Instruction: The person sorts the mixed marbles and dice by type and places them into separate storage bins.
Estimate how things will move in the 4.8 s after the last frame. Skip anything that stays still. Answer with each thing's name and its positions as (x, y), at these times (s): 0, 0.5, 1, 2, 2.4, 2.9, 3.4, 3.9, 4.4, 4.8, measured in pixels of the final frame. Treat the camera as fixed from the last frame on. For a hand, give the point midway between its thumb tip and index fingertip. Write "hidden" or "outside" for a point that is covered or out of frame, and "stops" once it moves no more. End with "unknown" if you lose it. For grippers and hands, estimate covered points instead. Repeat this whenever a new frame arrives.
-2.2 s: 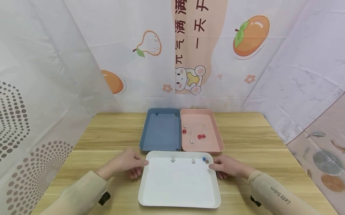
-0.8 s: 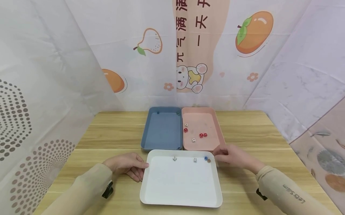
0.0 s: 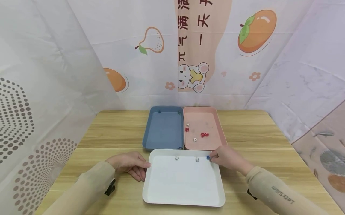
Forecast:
brownish glass marble: (211, 160) hidden hidden hidden hidden hidden hidden (179, 133) stops
right hand: (210, 162) (211, 164) (209, 161) (185, 130) (179, 124) (176, 125) unknown

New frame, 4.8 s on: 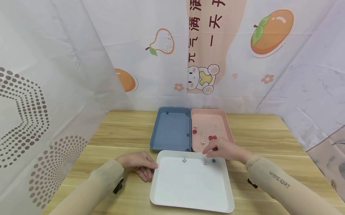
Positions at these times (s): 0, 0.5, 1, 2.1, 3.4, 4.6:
white die: (205, 162) (205, 162) (205, 162) (206, 163) (207, 141) (208, 142)
right hand: (205, 158) (207, 162) (207, 166) (207, 166) (208, 143) (207, 146)

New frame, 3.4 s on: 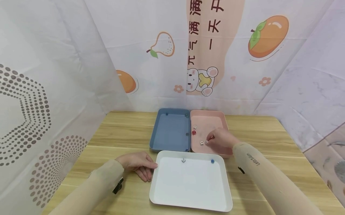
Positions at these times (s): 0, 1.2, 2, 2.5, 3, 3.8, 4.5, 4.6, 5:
right hand: (207, 144) (206, 146) (204, 143) (201, 146) (192, 155) (185, 162) stops

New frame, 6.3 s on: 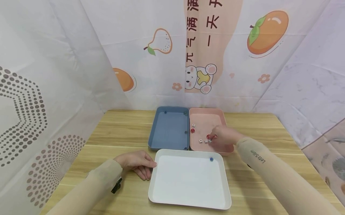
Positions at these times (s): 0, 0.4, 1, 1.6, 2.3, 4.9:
right hand: (210, 143) (214, 143) (213, 143) (208, 156) (211, 162) (208, 150)

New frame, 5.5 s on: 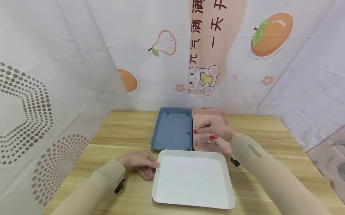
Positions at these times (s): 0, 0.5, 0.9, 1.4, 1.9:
right hand: (197, 131) (188, 129) (187, 124) (184, 131) (187, 129)

